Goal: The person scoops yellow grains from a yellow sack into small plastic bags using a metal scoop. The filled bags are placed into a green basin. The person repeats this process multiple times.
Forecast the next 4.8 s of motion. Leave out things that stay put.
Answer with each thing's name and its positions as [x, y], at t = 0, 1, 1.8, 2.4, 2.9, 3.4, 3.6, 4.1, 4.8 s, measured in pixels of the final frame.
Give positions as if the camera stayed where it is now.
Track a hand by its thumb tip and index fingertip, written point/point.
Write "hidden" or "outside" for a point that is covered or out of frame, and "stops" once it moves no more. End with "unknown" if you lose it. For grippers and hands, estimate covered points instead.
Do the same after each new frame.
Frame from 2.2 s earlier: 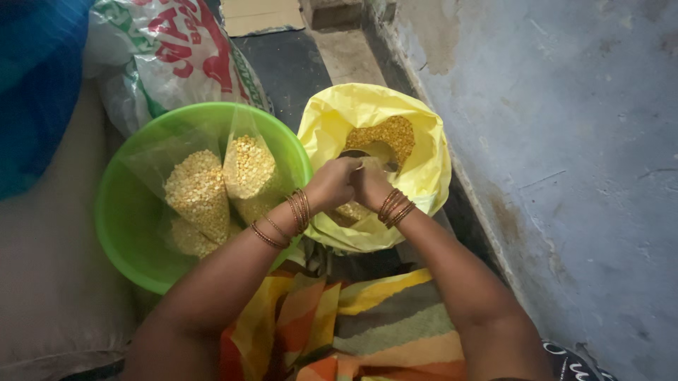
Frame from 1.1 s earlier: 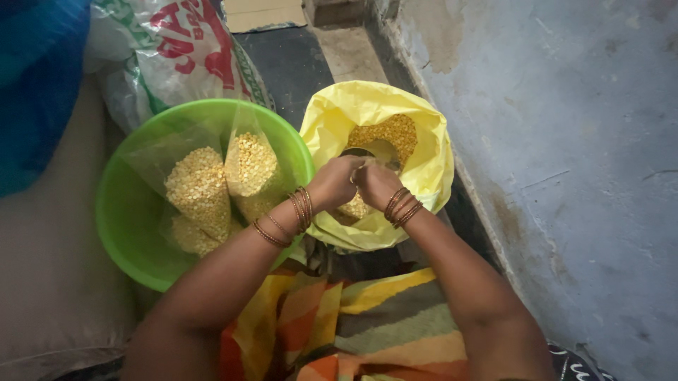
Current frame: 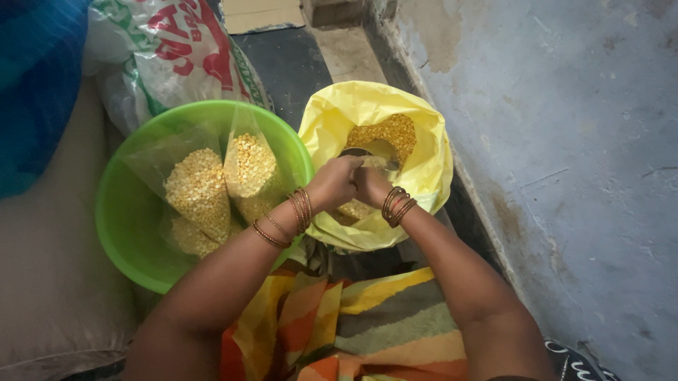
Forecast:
metal scoop: [360, 156] [360, 156] hidden hidden hidden hidden [360, 181] [353, 179] [344, 176]
clear plastic bag of grains: [357, 205] [356, 206] [363, 192] [367, 193] [375, 171] [425, 184] [444, 191] [317, 281] [249, 240]
left hand: [351, 186]/[362, 160] [350, 185]/[363, 161] [351, 182]/[365, 156] [350, 180]/[364, 156] [321, 113]/[316, 84] [379, 188]/[394, 160] [353, 175]/[357, 162] [172, 266]/[132, 239] [176, 265]/[128, 236]
right hand: [351, 186]/[358, 189] [346, 188]/[349, 186] [404, 210]/[387, 194] [400, 234]/[393, 191] [417, 152]/[411, 156] [492, 138]/[475, 146] [542, 153]/[518, 159] [431, 203]/[411, 184] [272, 218]/[273, 222]

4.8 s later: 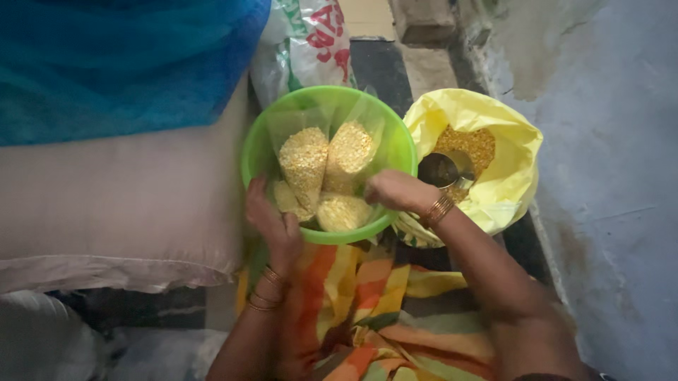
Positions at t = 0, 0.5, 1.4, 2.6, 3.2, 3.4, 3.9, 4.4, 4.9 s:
metal scoop: [441, 170] [442, 176] [428, 173] [444, 145] [384, 157] [385, 149] [387, 141] [454, 172] [448, 175]
left hand: [288, 212]/[261, 178] [294, 213]/[303, 196] [332, 208]/[326, 204] [326, 212]/[317, 204] [326, 199]/[319, 195] [322, 197]/[320, 195] [318, 196]/[318, 192] [326, 182]/[320, 182] [415, 291]/[410, 283]
right hand: [367, 193]/[366, 198] [466, 169]/[463, 166] [445, 190]/[446, 180] [479, 153]/[491, 142] [392, 181]/[404, 166] [380, 189]/[393, 180] [389, 190]/[398, 180] [490, 174]/[508, 149] [416, 322]/[422, 323]

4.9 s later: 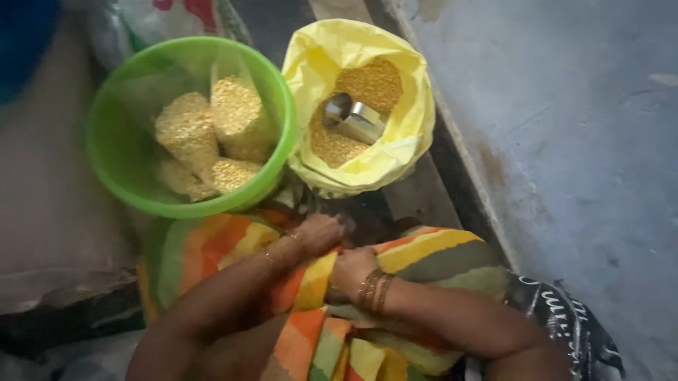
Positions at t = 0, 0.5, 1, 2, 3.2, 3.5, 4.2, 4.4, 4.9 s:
small clear plastic bag: hidden hidden hidden [272, 198] [180, 198] [158, 211] [188, 223] [181, 237] [283, 259]
spare empty clear plastic bags: hidden hidden hidden [293, 205] [278, 247] [272, 306] [344, 304] [321, 323] outside
left hand: [335, 245]/[330, 238] [343, 225]/[336, 221] [335, 223]/[332, 224] [258, 241]/[259, 225] [135, 250]/[135, 242] [113, 260]/[114, 257] [139, 272]/[141, 262] [128, 278]/[129, 267] [201, 247]/[212, 243]
right hand: [336, 276]/[344, 275] [330, 290]/[334, 273] [321, 280]/[318, 269] [343, 199]/[333, 187] [330, 221]/[311, 217] [323, 274]/[309, 272] [414, 288]/[399, 290] [391, 313]/[367, 311] outside

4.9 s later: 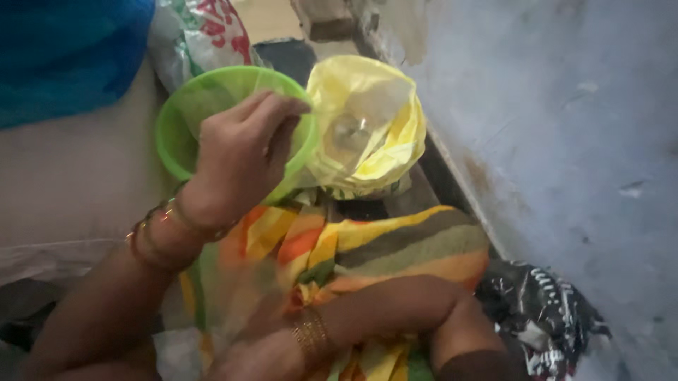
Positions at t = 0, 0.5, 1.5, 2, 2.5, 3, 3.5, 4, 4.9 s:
metal scoop: [355, 133] [355, 133] [355, 133] [355, 133] [363, 147] [373, 116] [364, 124] [355, 162] [402, 116]
small clear plastic bag: [328, 132] [368, 129] [365, 52] [314, 84] [335, 132] [340, 111] [346, 90] [323, 90] [307, 75]
left hand: [288, 122]/[296, 115] [328, 107]/[332, 100] [321, 62]/[326, 61] [280, 55]/[282, 74] [325, 98]/[331, 88] [310, 99]/[326, 85] [306, 79]/[311, 51] [286, 73]/[285, 49] [277, 69]/[269, 47]
right hand: [263, 364]/[246, 360] [330, 185]/[315, 170] [404, 50]/[401, 41] [355, 103]/[365, 104] [374, 149]/[377, 147] [368, 116]/[369, 121] [355, 136]/[356, 136] [353, 158]/[356, 162] [430, 91]/[435, 110]

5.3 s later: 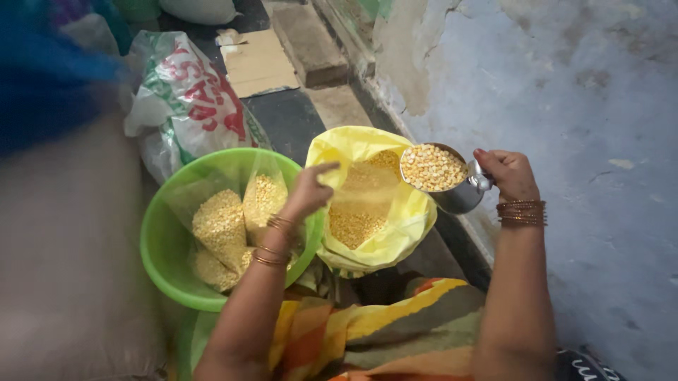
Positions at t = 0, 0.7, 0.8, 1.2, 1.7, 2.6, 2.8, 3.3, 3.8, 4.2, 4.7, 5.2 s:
metal scoop: [443, 177] [396, 193] [392, 197] [393, 194] [387, 186] [397, 187] [385, 194] [380, 194] [375, 195] stops
small clear plastic bag: [360, 206] [361, 220] [360, 222] [360, 221] [361, 216] [357, 206] [350, 198] [346, 198] [348, 204] [354, 203] [359, 199] [360, 189]
left hand: [323, 194]/[336, 168] [352, 203]/[356, 198] [355, 203]/[359, 195] [355, 202]/[359, 194] [358, 197]/[356, 177] [345, 190]/[347, 164] [342, 187]/[340, 161] [341, 190]/[344, 164] [337, 196]/[349, 170] [340, 193]/[352, 169] [333, 176]/[337, 153] [204, 194]/[208, 179]
right hand: [477, 152]/[479, 171] [397, 187]/[409, 177] [390, 195]/[402, 184] [388, 184]/[402, 175] [380, 186]/[389, 177] [377, 182]/[383, 177] [368, 192]/[378, 185] [367, 180]/[364, 173] [365, 184]/[361, 182] [394, 178]/[386, 172] [386, 168]/[386, 168] [424, 133]/[416, 141]

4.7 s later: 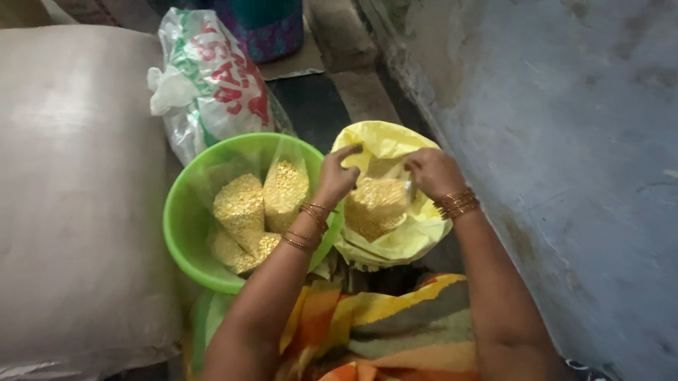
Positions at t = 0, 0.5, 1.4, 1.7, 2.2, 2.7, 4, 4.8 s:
metal scoop: [388, 192] [388, 192] [388, 192] [388, 192] [388, 192] [388, 192] [371, 192] [368, 219]
small clear plastic bag: [378, 195] [388, 184] [233, 245] [232, 251] [247, 253] [250, 240] [262, 234] [257, 243]
left hand: [353, 170]/[358, 147] [226, 179]/[231, 165] [178, 217]/[169, 208] [189, 222]/[181, 212] [243, 250]/[223, 246] [204, 231]/[201, 231] [223, 225]/[222, 220] [220, 227]/[217, 221]
right hand: [408, 165]/[408, 166] [461, 131]/[451, 139] [266, 242]/[271, 237] [266, 252]/[262, 241] [263, 251]/[270, 245] [287, 228]/[296, 229] [365, 183]/[375, 175] [355, 219]/[362, 215]

